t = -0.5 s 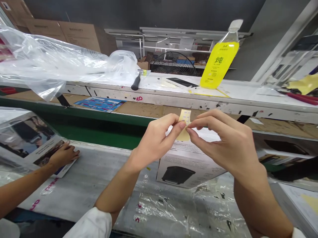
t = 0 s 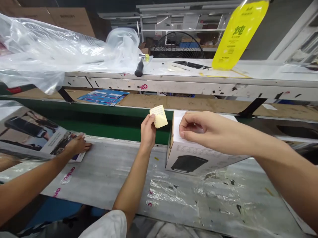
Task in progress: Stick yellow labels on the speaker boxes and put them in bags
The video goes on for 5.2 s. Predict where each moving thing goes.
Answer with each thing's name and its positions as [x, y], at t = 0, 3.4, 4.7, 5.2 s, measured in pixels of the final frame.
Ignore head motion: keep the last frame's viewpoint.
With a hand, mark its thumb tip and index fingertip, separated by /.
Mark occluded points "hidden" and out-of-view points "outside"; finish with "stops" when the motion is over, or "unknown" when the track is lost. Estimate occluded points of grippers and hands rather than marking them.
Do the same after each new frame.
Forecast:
yellow label sheet: [159, 116] [166, 162] [151, 131] [142, 145]
white speaker box: hidden [240, 131] [167, 169] [185, 146]
left hand: [155, 113]/[156, 118] [168, 153]/[166, 154] [151, 123]/[149, 126] [136, 129]/[139, 134]
right hand: [183, 132]/[185, 138] [206, 131]/[216, 124] [181, 151]/[183, 141] [206, 181]/[203, 155]

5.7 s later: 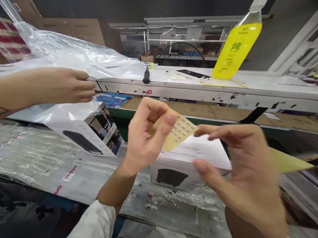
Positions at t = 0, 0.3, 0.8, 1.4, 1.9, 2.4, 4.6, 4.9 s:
yellow label sheet: [176, 130] [180, 130] [172, 130] [160, 125] [141, 116] [146, 122] [157, 202] [179, 166]
white speaker box: [188, 162] [188, 162] [188, 162] [188, 162] [188, 162] [188, 162] hidden [80, 154]
left hand: [174, 114]/[172, 117] [186, 134]/[179, 138] [180, 135]/[183, 129] [167, 125]/[167, 133] [142, 112]/[147, 114] [145, 117]/[150, 119] [157, 190]/[157, 190] [178, 161]/[181, 160]
right hand: [193, 154]/[211, 138] [187, 138]/[195, 136] [186, 136]/[183, 133] [176, 136]/[171, 134] [159, 145]/[162, 150] [154, 148]/[158, 152] unknown

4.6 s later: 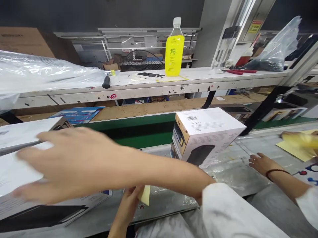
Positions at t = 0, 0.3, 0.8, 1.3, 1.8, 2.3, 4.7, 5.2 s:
yellow label sheet: [145, 194] [154, 153] [154, 160] [159, 162] [157, 165] [155, 163] [73, 72] [84, 77]
white speaker box: [206, 137] [206, 137] [206, 137] [206, 137] [206, 137] [206, 137] [166, 133] [156, 135]
clear plastic bag: hidden hidden hidden hidden hidden hidden outside [12, 68]
left hand: [142, 183]/[144, 184] [151, 148]/[156, 148] [149, 159]/[150, 167] [155, 162]/[153, 171] [154, 163]/[152, 175] [153, 158]/[151, 168] [82, 63]/[81, 65] [93, 72]/[89, 72]

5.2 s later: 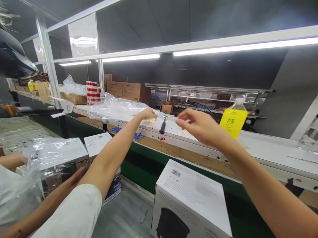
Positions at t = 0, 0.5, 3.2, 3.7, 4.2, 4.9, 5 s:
yellow label sheet: [152, 119] [141, 110] outside outside hidden hidden hidden
clear plastic bag: [127, 110] [126, 110] hidden outside outside outside outside
black-handled tool: [163, 126] [164, 120] [170, 126] stops
left hand: [158, 117]/[156, 117] [142, 100]/[145, 104] outside outside outside outside outside
right hand: [175, 122]/[178, 123] [160, 123]/[163, 122] unknown

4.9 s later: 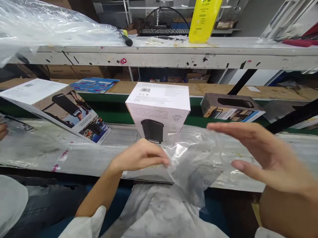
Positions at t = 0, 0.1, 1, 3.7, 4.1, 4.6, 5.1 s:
yellow label sheet: hidden hidden [117, 150] [132, 137] [141, 149] [166, 154] [150, 147]
white speaker box: [159, 112] [159, 112] [159, 112] [159, 112] [162, 118] [160, 110] [130, 105]
clear plastic bag: [194, 164] [194, 167] [193, 171] [168, 112] [166, 121] [161, 114] [139, 104]
left hand: [169, 162]/[169, 168] [178, 177]/[180, 181] [127, 139]/[132, 141] [135, 121]/[136, 121] [148, 141]/[146, 141] [168, 137]/[169, 148] [150, 123]/[167, 129]
right hand: [215, 163]/[207, 133] [212, 171]/[198, 143] [209, 151]/[212, 146] [178, 139]/[177, 130] [169, 147]/[167, 138] [184, 127]/[181, 111] [119, 115]/[102, 86]

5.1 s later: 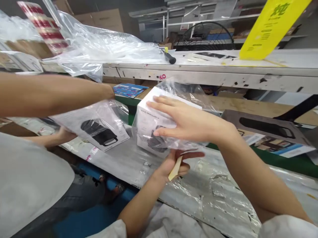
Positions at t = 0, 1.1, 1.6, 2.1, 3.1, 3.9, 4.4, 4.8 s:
yellow label sheet: [175, 169] [199, 166] [197, 163] [206, 142] [187, 160] [288, 149] [311, 120] [317, 111]
white speaker box: [166, 124] [135, 120] stops
white speaker box: [268, 134] [253, 129] [237, 125] [213, 121] [230, 173] [294, 162] stops
clear plastic bag: [170, 119] [133, 114] stops
left hand: [179, 142]/[197, 152] [212, 156]/[209, 163] [207, 153]/[208, 157] [210, 128]/[205, 127] [203, 149]/[197, 139] [298, 107]/[251, 135] [300, 122]/[280, 128] [310, 119]/[295, 131]
right hand: [155, 133]/[145, 104] [277, 134]/[284, 134] [261, 137]/[261, 139] unknown

